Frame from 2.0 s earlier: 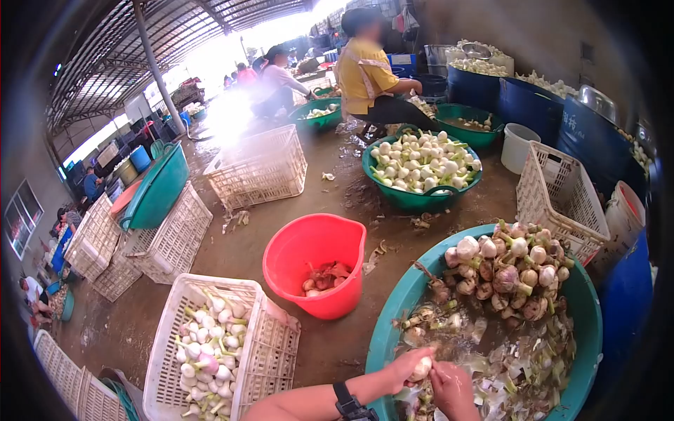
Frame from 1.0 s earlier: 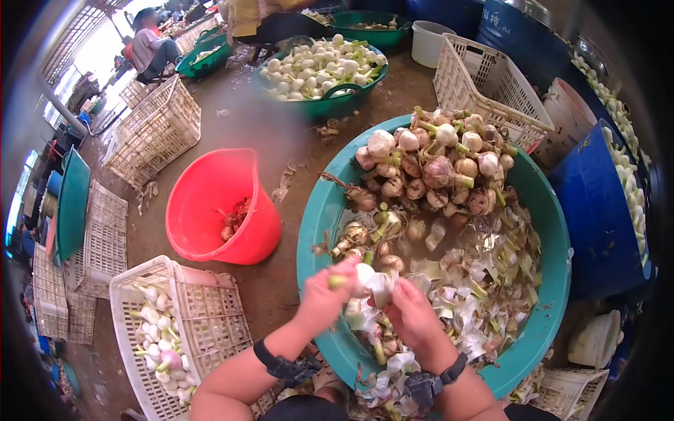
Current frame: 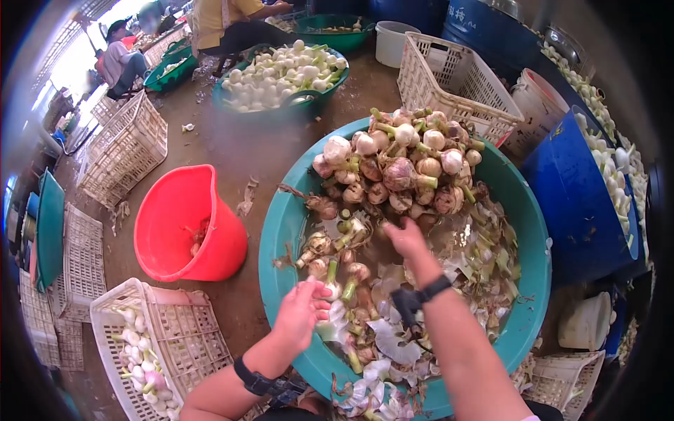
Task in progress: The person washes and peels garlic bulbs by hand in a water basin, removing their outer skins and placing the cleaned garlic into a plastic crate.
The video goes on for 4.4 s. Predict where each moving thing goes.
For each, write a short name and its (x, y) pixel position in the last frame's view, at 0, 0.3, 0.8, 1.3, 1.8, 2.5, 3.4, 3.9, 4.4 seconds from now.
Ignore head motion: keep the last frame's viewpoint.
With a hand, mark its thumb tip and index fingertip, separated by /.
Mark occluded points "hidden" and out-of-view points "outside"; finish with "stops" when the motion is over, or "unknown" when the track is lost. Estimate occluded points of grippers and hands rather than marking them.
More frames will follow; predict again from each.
white garlic bulb: hidden (344, 270) (338, 297) (342, 304) (376, 308) (348, 314) (345, 306) (209, 316) hidden
left hand: (309, 277)/(321, 284) (315, 269)/(335, 276) (337, 314)/(335, 282) (336, 318)/(343, 288) (360, 312)/(357, 293) (342, 291)/(357, 298) (351, 312)/(354, 299) (205, 300)/(227, 310) (305, 268)/(329, 285)
right hand: (385, 221)/(403, 215) (345, 281)/(346, 250) (357, 302)/(356, 293) (363, 304)/(364, 307) (390, 286)/(380, 285) (386, 290)/(382, 282) (390, 298)/(377, 296) (382, 293)/(395, 276) (353, 292)/(354, 296)

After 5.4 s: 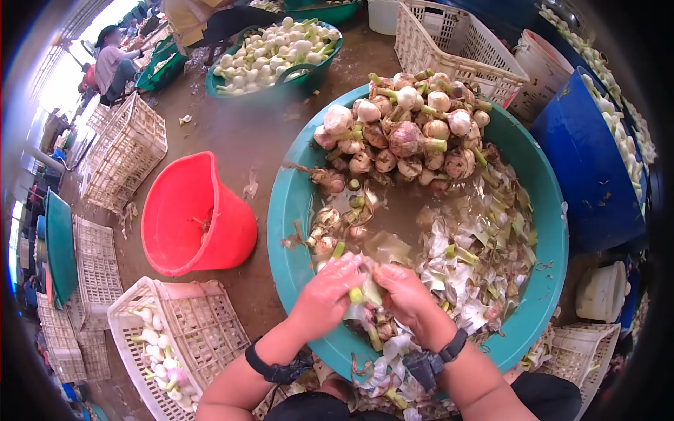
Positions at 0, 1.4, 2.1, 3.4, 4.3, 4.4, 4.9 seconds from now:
white garlic bulb with green stem: (363, 282) (579, 167) hidden hidden hidden hidden hidden
white garlic bulb with long green stem: hidden hidden (417, 329) (372, 286) (374, 300) (373, 299) (374, 266)
left hand: (354, 292)/(366, 268) (298, 244)/(327, 256) (364, 274)/(360, 272) (369, 273)/(381, 286) (373, 318)/(386, 281) (365, 304)/(384, 279) (352, 262)/(354, 250)
right hand: (374, 267)/(363, 270) (485, 207)/(446, 194) (411, 343)/(412, 322) (387, 297)/(390, 287) (387, 296)/(383, 303) (390, 286)/(382, 291) (406, 306)/(404, 287)

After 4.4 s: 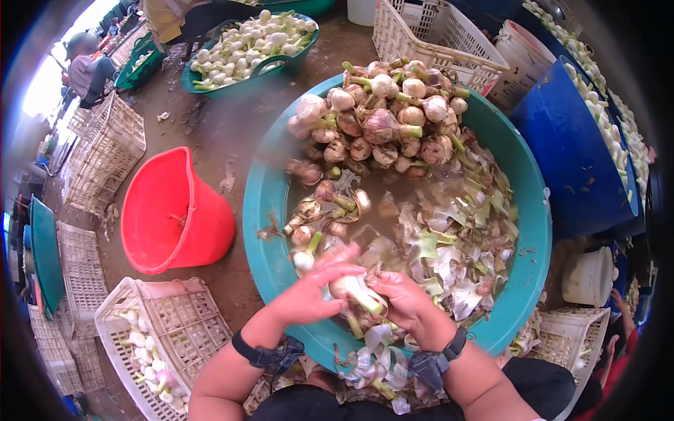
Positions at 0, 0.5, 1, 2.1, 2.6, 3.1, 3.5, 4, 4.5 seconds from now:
white garlic bulb with long green stem: (351, 287) (350, 254) (344, 265) (338, 276) (332, 268) (605, 120) hidden hidden hidden
small garlic bulb with green stem: hidden hidden hidden hidden hidden hidden (383, 313) (342, 280) (339, 282)
left hand: (343, 293)/(361, 267) (327, 250)/(328, 238) (324, 250)/(325, 247) (335, 261)/(321, 268) (314, 254)/(307, 262) (332, 272)/(312, 231) (366, 288)/(352, 251) (339, 253)/(343, 257) (330, 264)/(340, 266)
right hand: (368, 274)/(360, 279) (386, 294)/(382, 274) (379, 280)/(378, 256) (348, 283)/(346, 267) (404, 268)/(409, 248) (509, 176)/(471, 166) (381, 325)/(374, 305) (389, 258)/(393, 244) (347, 276)/(339, 287)

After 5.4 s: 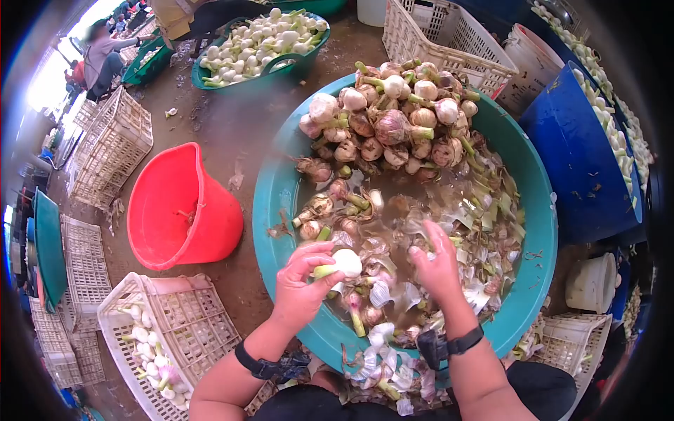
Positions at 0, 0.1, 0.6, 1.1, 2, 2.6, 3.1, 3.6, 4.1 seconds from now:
small garlic bulb with green stem: (345, 264) (351, 265) (338, 266) (341, 265) (324, 254) (116, 400) hidden hidden hidden
large garlic bulb with green stem: hidden hidden hidden hidden hidden hidden (370, 272) (352, 285) (359, 292)
left hand: (338, 270)/(332, 261) (347, 274)/(339, 265) (323, 257)/(318, 256) (328, 258)/(315, 257) (315, 259)/(302, 258) (213, 268)/(249, 235) (380, 277)/(382, 277) (351, 275)/(355, 277) (357, 302)/(366, 267)
right hand: (416, 242)/(416, 226) (391, 257)/(392, 238) (366, 278)/(365, 261) (345, 279)/(349, 259) (375, 264)/(371, 252) (399, 305)/(408, 300) (400, 274)/(397, 264) (362, 295)/(367, 292) (374, 267)/(367, 274)

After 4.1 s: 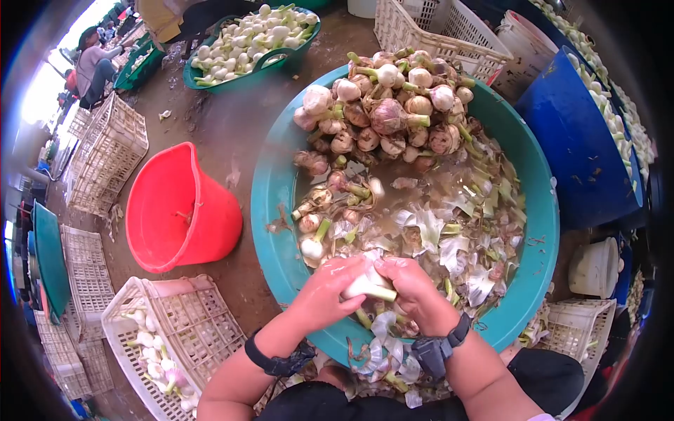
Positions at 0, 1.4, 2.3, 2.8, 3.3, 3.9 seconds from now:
large garlic bulb with green stem: (361, 284) (399, 279) (366, 290) (298, 242) (336, 261) hidden
left hand: (360, 294)/(367, 258) (371, 264)/(362, 250) (361, 300)/(374, 252) (269, 229)/(295, 229) (308, 239)/(329, 243) (329, 251)/(329, 246)
right hand: (375, 258)/(369, 266) (398, 256)/(399, 254) (381, 259)/(375, 267) (472, 242)/(463, 248) (372, 265)/(363, 292) (453, 196)/(434, 180)

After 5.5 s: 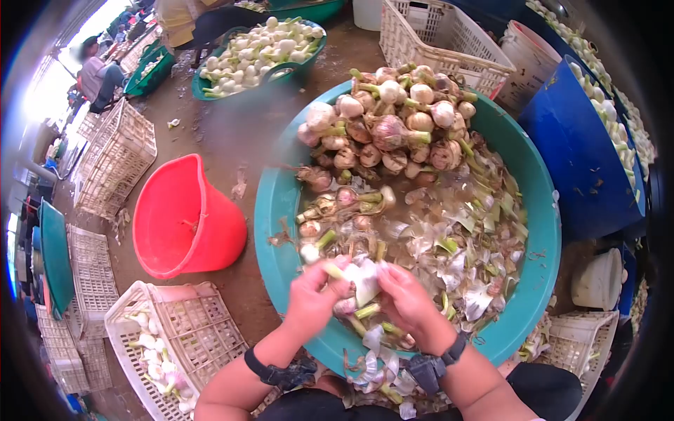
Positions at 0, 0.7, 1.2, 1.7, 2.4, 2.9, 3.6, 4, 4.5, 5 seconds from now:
white garlic bulb with green stem: (361, 278) (406, 260) hidden hidden hidden hidden hidden hidden hidden hidden
small garlic bulb with green stem: hidden hidden hidden (352, 294) (359, 275) (320, 263) hidden hidden hidden hidden
pinkish garlic bulb with green stem: (345, 307) (345, 307) (345, 307) (345, 307) (345, 307) (345, 307) (360, 292) (345, 293) (356, 303) (319, 258)
left hand: (350, 281)/(349, 258) (334, 261)/(338, 257) (349, 277)/(344, 266) (350, 276)/(355, 282) (343, 282)/(348, 264) (302, 255)/(313, 252) (352, 278)/(360, 267) (351, 289)/(352, 278) (362, 313)/(363, 265) (294, 250)/(309, 250)
right hand: (378, 266)/(365, 270) (423, 238)/(397, 242) (391, 274)/(397, 271) (361, 297)/(370, 299) (371, 271)/(363, 273) (415, 276)/(414, 266) (383, 263)/(387, 243) (359, 299)/(367, 294) (369, 282)/(364, 290) (383, 325)/(376, 324)

